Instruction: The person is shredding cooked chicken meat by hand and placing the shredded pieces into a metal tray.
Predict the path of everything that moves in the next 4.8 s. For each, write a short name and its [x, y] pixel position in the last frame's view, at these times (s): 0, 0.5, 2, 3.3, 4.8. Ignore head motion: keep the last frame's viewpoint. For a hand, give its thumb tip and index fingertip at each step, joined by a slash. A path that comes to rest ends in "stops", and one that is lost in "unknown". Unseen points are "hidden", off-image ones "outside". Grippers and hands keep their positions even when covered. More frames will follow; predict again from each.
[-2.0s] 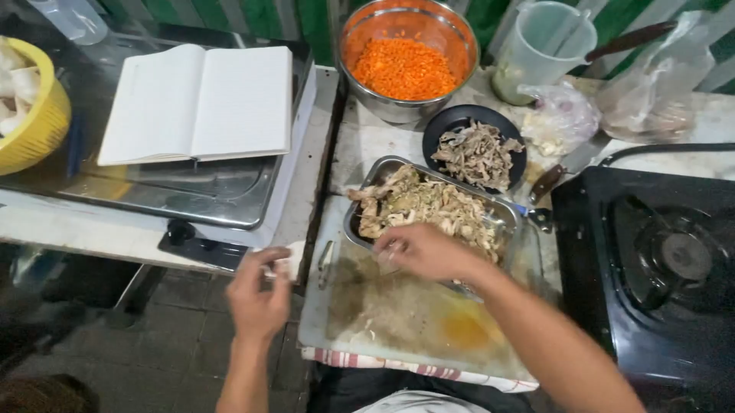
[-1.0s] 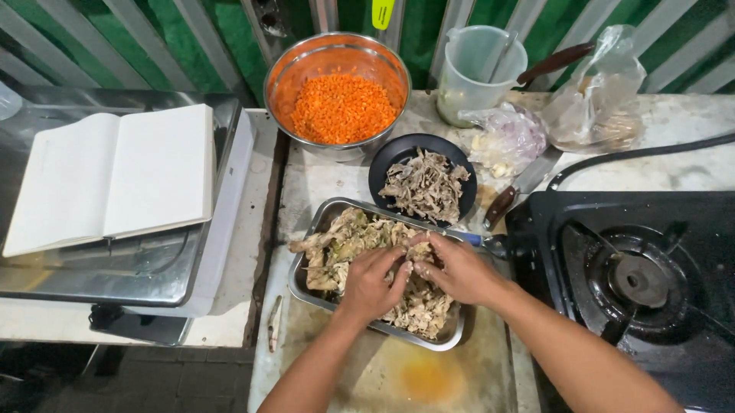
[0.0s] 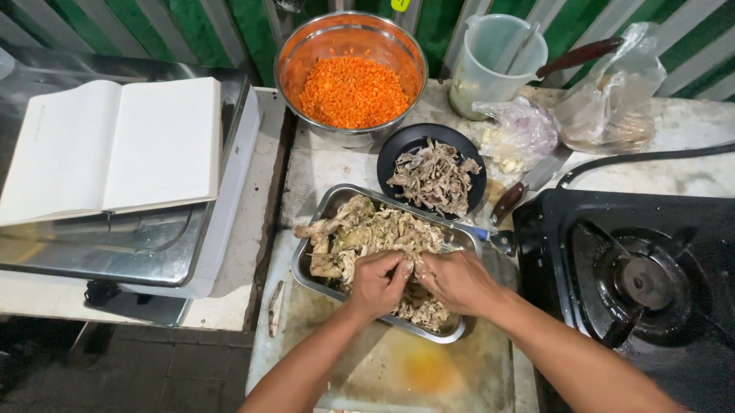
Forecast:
left hand: [408, 258]/[402, 277] [420, 259]/[423, 245] [395, 263]/[401, 249] [403, 267]/[406, 253] [397, 261]/[398, 253]
right hand: [424, 279]/[426, 275] [422, 269]/[427, 268] [420, 263]/[420, 255] [424, 261]/[415, 239] [416, 267]/[412, 257]

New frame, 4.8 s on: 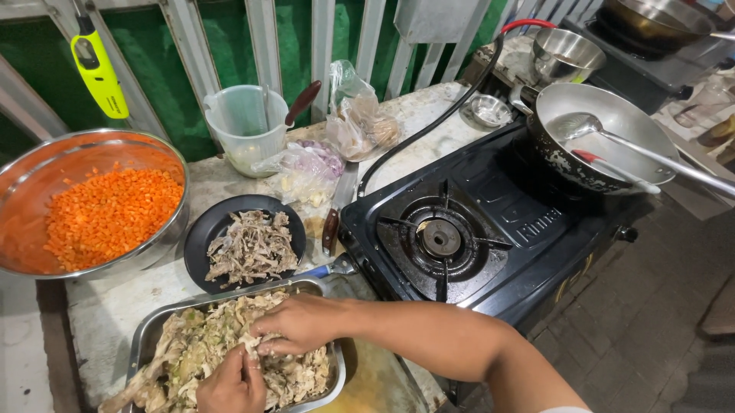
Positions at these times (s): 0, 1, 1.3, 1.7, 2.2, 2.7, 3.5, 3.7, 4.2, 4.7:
small bony piece of cooked chicken: [252, 342] [258, 350] [252, 347] [244, 349] [248, 339] [259, 350] [243, 339] [242, 343] [240, 353] [237, 353]
left hand: [248, 355]/[246, 346] [258, 352]/[252, 371] [253, 347]/[244, 368] [238, 350]/[231, 366] [248, 353]/[244, 344] [266, 360]/[259, 353] [258, 351]/[245, 340] [254, 351]/[245, 340] [242, 357]/[242, 348] [242, 357]/[249, 362]
right hand: [263, 351]/[257, 343] [263, 360]/[253, 346] [258, 358]/[249, 342] [265, 341]/[256, 317] [265, 363]/[257, 323] [264, 359]/[262, 335] [270, 338]/[263, 335] [276, 339]/[249, 339] [270, 350]/[250, 342] [265, 356]/[261, 348]

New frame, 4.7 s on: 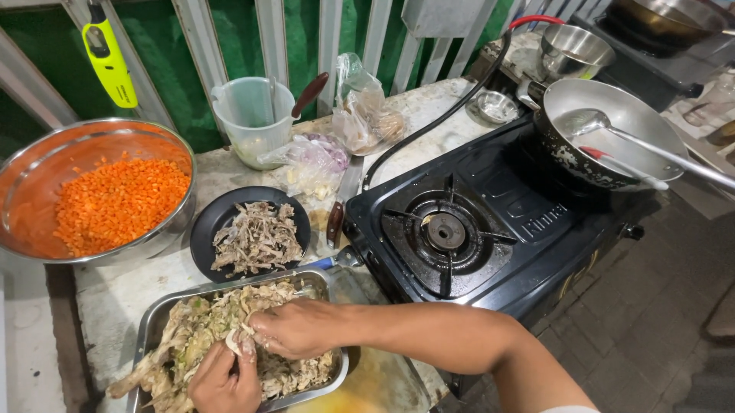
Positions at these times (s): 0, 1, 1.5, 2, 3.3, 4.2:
left hand: [246, 340]/[253, 346] [252, 340]/[253, 351] [252, 340]/[249, 322] [261, 341]/[250, 326] [234, 341]/[245, 360] [257, 344]/[253, 323]
right hand: [268, 341]/[265, 334] [265, 336]/[274, 334] [267, 332]/[273, 334] [281, 321]/[266, 328] [269, 317]/[246, 303] [268, 326]/[251, 326]

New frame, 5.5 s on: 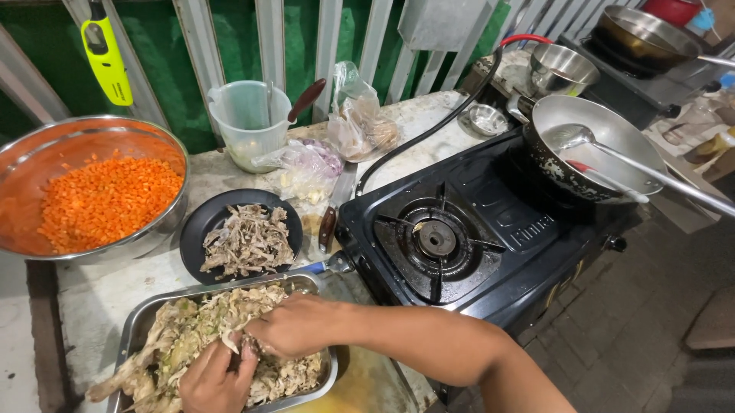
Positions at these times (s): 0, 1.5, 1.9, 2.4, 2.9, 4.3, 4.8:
small bony piece of cooked chicken: [238, 341] [241, 337] [240, 336] [241, 330] [222, 339] [224, 338] [231, 344]
right hand: [267, 349]/[271, 346] [261, 337]/[244, 336] [260, 339]/[254, 332] [264, 336]/[246, 315] [243, 344]/[233, 333] [246, 337]/[237, 325] [258, 349]/[257, 341]

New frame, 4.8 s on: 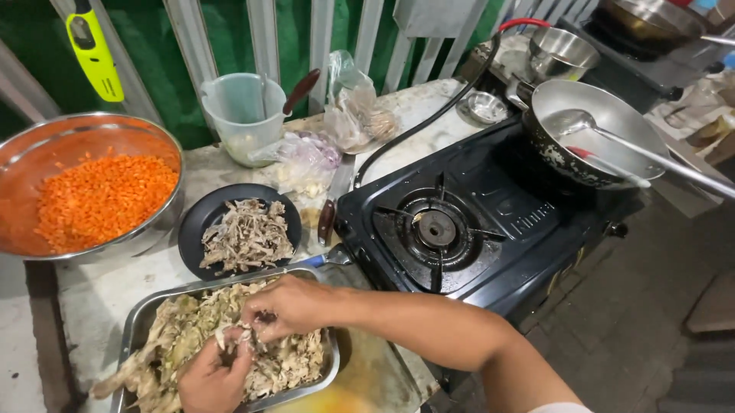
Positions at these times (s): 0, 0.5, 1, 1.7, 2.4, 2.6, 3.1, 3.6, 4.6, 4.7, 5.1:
small bony piece of cooked chicken: [233, 336] [223, 329] [218, 336] [236, 336] [218, 343] [220, 346] [219, 344] [220, 337] [226, 341] [228, 338] [216, 343]
left hand: [245, 344]/[243, 334] [233, 335]/[225, 326] [232, 338]/[223, 335] [239, 338]/[239, 336] [231, 335]/[225, 337] [227, 331]/[216, 339] [232, 335]/[221, 329] [237, 338]/[227, 332] [242, 338]/[230, 336] [238, 341]/[227, 332] [229, 343]/[220, 332]
right hand: [260, 340]/[259, 332] [274, 322]/[251, 315] [246, 334]/[242, 325] [251, 333]/[238, 321] [252, 328]/[239, 324] [252, 334]/[243, 334] [259, 326]/[250, 326] [254, 317]/[249, 320] [253, 333]/[245, 326] [249, 329]/[240, 325] [245, 330]/[241, 333]

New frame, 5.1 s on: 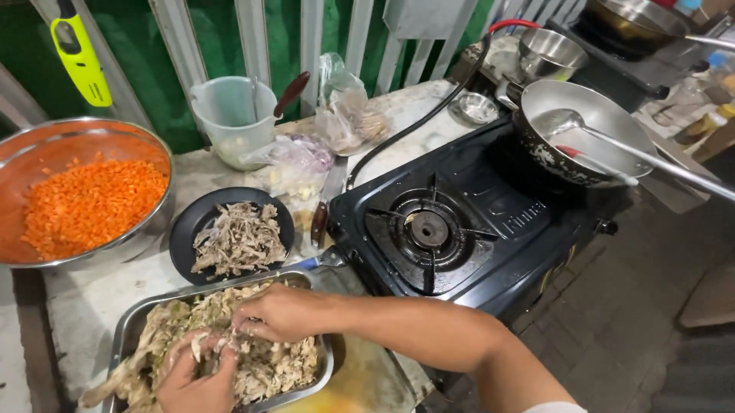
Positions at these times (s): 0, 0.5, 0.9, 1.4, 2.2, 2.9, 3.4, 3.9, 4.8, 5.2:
small bony piece of cooked chicken: [214, 343] [186, 343] [199, 281] [230, 297] [233, 327] [203, 328] [231, 236] [217, 237] hidden hidden
left hand: [226, 343]/[217, 333] [206, 335]/[192, 329] [218, 288]/[209, 283] [236, 299]/[229, 293] [244, 335]/[235, 323] [221, 330]/[211, 320] [236, 235]/[238, 229] [215, 237]/[218, 232] [226, 360]/[218, 359] [235, 361]/[228, 363]
right hand: [242, 330]/[238, 333] [260, 339]/[264, 325] [266, 330]/[256, 320] [262, 305]/[262, 295] [259, 319]/[256, 320] [263, 338]/[254, 324] [279, 342]/[275, 339] [286, 329]/[273, 324] [276, 334]/[265, 329] [284, 316]/[264, 319]

